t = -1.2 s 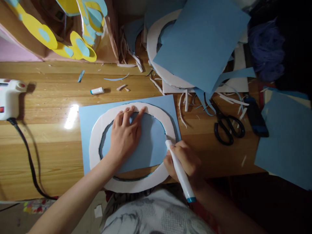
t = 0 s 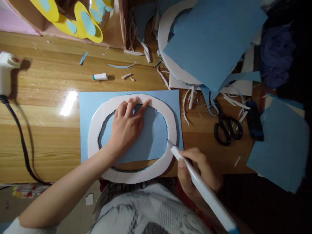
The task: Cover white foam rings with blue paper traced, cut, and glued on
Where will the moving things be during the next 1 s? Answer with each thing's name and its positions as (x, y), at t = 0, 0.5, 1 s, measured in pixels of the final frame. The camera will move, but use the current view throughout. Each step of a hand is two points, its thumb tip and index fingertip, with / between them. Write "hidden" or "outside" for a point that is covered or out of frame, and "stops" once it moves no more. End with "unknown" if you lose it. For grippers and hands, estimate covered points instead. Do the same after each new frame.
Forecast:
white marker with teal end: (202, 189) (208, 133) (174, 131)
right hand: (179, 158)/(178, 153) (176, 129)/(175, 129) (159, 147)/(165, 147)

